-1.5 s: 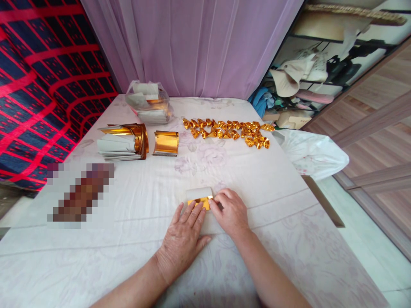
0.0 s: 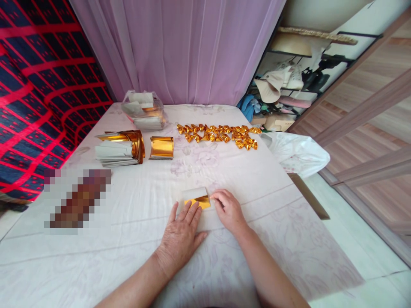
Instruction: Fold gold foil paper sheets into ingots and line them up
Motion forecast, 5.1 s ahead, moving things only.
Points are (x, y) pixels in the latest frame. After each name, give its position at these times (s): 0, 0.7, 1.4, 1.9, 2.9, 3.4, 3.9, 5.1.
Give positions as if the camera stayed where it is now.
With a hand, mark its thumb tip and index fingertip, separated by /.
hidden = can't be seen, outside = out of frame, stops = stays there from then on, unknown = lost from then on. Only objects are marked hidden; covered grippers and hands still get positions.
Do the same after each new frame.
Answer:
left hand: (208, 232)/(202, 209) (206, 231)/(203, 209) (196, 235)/(193, 214) (192, 232)/(189, 215) (192, 231)/(188, 216) (195, 229)/(193, 214) (194, 215)/(195, 214) (190, 210)/(191, 209)
right hand: (216, 199)/(210, 200) (204, 200)/(199, 202) (205, 200)/(199, 203) (205, 201)/(199, 203) (212, 200)/(215, 205) (201, 213)/(193, 211) (200, 212)/(195, 209) (199, 208)/(197, 211)

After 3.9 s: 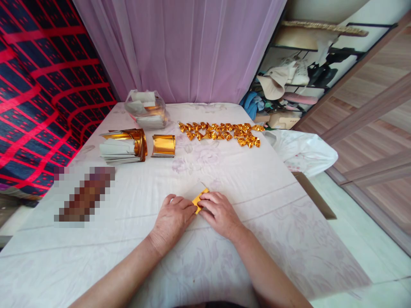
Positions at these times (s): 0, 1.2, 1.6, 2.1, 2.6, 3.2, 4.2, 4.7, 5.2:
left hand: (195, 211)/(196, 211) (191, 206)/(192, 206) (191, 203)/(191, 205) (192, 202)/(190, 205) (192, 202)/(189, 204) (189, 210)/(197, 203) stops
right hand: (201, 209)/(196, 206) (200, 205)/(198, 208) (203, 202)/(201, 206) stops

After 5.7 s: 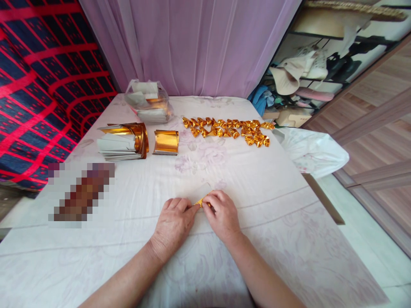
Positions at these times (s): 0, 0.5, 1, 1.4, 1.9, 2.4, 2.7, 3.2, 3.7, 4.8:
left hand: (193, 213)/(199, 206) (192, 214)/(200, 206) (190, 214)/(195, 207) (190, 214)/(195, 209) (190, 215)/(196, 205) (190, 215)/(197, 206) (190, 215)/(197, 206) (190, 214)/(196, 208) (193, 214)/(198, 206) (202, 209)/(198, 202)
right hand: (205, 202)/(204, 205) (205, 202)/(203, 204) (205, 202)/(203, 205) (203, 204)/(203, 205) (203, 204)/(203, 204) (210, 205)/(204, 202) (209, 205)/(205, 203) (209, 204)/(206, 204) (209, 204)/(206, 204) (217, 207)/(210, 201)

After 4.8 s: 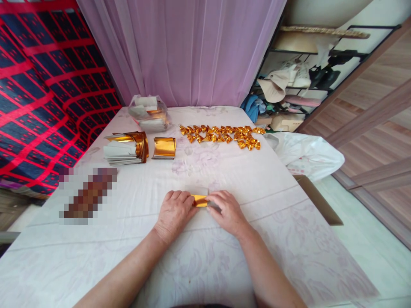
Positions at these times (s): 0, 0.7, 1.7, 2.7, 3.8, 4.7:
left hand: (197, 208)/(193, 202) (189, 211)/(193, 207) (191, 205)/(190, 210) (191, 204)/(189, 208) (191, 205)/(191, 204) (189, 205)/(190, 204)
right hand: (211, 206)/(205, 200) (198, 212)/(195, 211) (203, 205)/(203, 208) (204, 204)/(204, 207) (204, 206)/(196, 205) (198, 206)/(197, 206)

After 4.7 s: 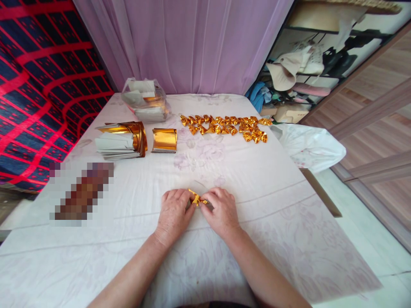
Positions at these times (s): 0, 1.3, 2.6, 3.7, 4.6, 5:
right hand: (202, 202)/(201, 202) (201, 196)/(205, 199) (208, 201)/(204, 198) (208, 206)/(200, 199) (209, 205)/(203, 202) (212, 203)/(209, 203)

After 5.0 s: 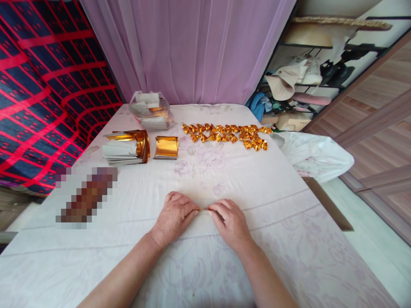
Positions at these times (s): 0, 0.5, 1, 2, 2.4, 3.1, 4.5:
left hand: (198, 212)/(199, 214) (197, 209)/(197, 212) (195, 205)/(193, 209) (194, 205)/(195, 208) (194, 206)/(200, 204) (195, 207)/(201, 203) (185, 211)/(197, 205)
right hand: (211, 211)/(208, 212) (211, 208)/(211, 212) (211, 205)/(214, 211) (213, 206)/(211, 208) (206, 207)/(210, 206) (209, 210)/(204, 198) (212, 221)/(208, 206)

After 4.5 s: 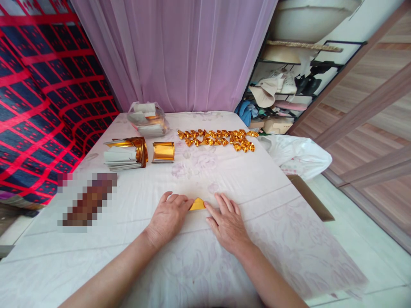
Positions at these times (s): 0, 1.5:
left hand: (183, 209)/(194, 203) (192, 205)/(192, 198)

